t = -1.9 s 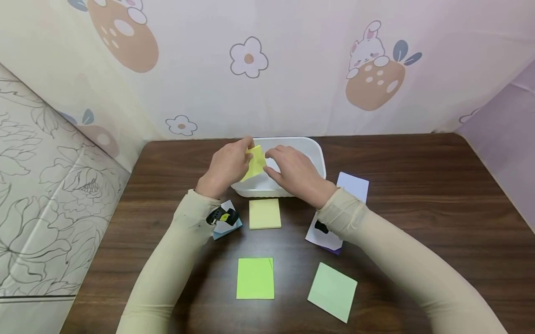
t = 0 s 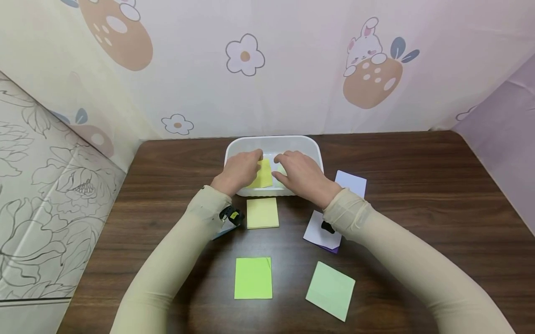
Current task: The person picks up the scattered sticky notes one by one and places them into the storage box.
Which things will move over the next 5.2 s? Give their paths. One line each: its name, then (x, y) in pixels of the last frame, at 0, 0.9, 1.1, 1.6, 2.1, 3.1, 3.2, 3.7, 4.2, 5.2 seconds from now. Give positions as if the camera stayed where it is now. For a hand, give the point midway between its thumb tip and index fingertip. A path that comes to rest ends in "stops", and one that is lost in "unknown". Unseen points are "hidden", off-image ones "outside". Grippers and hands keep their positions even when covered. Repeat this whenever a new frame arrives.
right hand: (282, 168) (284, 168) (282, 167) (281, 169) (280, 169) (278, 168) (278, 168) (281, 171) (280, 175) (281, 182)

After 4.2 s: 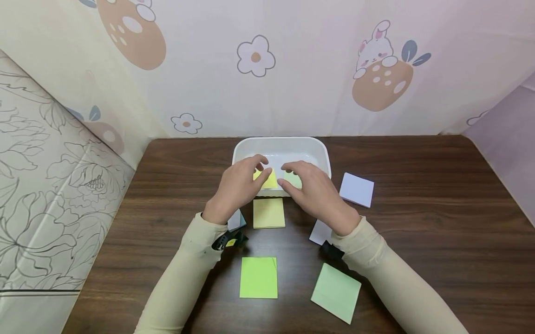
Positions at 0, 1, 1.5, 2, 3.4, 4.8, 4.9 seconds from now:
left hand: (277, 168) (274, 173) (274, 176) (282, 180) (305, 188) (324, 197) (324, 198)
right hand: (289, 175) (289, 182) (292, 182) (295, 181) (343, 156) (362, 178) (362, 180)

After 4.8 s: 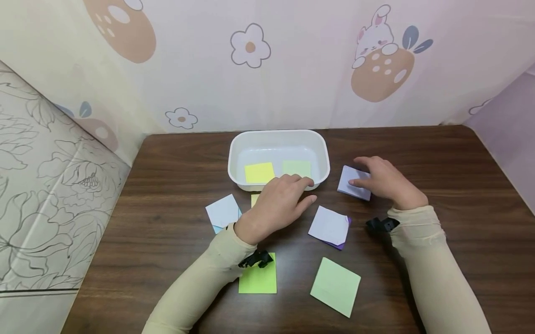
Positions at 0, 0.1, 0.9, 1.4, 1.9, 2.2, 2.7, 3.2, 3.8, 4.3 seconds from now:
lavender sticky note pad: (355, 183) (355, 183) (356, 183) (357, 183) (356, 182) (357, 180) (358, 178) (357, 178) (357, 173) (359, 169)
left hand: (323, 192) (323, 193) (327, 200) (327, 201) (327, 202) (327, 203) (328, 206) (331, 207) (335, 204) (336, 199)
right hand: (361, 171) (362, 173) (364, 178) (368, 175) (369, 170) (369, 167) (369, 166) (370, 165) (370, 161) (371, 156)

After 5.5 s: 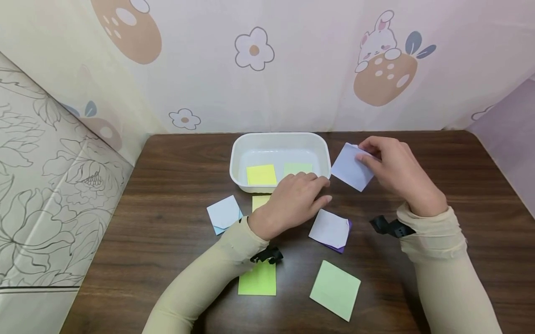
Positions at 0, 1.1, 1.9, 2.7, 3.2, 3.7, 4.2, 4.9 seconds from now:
lavender sticky note pad: (354, 167) (340, 165) (323, 164) (311, 161) (303, 164) (300, 171) (300, 173) (297, 175)
left hand: (337, 192) (326, 182) (312, 178) (303, 175) (297, 173) stops
right hand: (368, 155) (352, 153) (331, 150) (320, 148) (311, 150) (306, 159) (305, 163) (304, 155)

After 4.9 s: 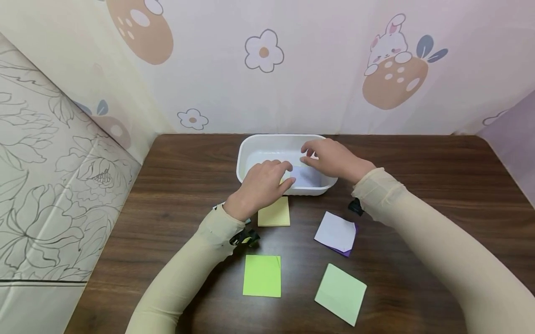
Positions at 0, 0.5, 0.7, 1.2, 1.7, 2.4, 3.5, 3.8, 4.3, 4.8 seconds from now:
left hand: (300, 175) (301, 175) (302, 178) (300, 181) (297, 182) (273, 176) (240, 186) (242, 196) (244, 207) (242, 211)
right hand: (311, 157) (314, 157) (315, 159) (316, 167) (315, 172) (294, 193) (284, 204) (277, 210) (268, 217) (263, 217)

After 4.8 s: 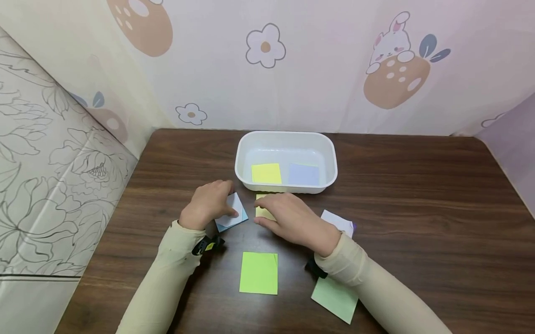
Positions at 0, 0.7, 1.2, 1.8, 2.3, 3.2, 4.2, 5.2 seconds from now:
blue sticky note pad with white backing: (230, 212) (227, 209) (225, 207) (221, 205) (221, 203) (218, 200) (218, 196) (224, 189)
left hand: (241, 208) (237, 201) (233, 189) (230, 187) (228, 184) (226, 182) (225, 177) (231, 170)
right hand: (262, 215) (255, 213) (257, 212) (259, 210) (259, 209) (257, 209) (260, 199) (268, 189)

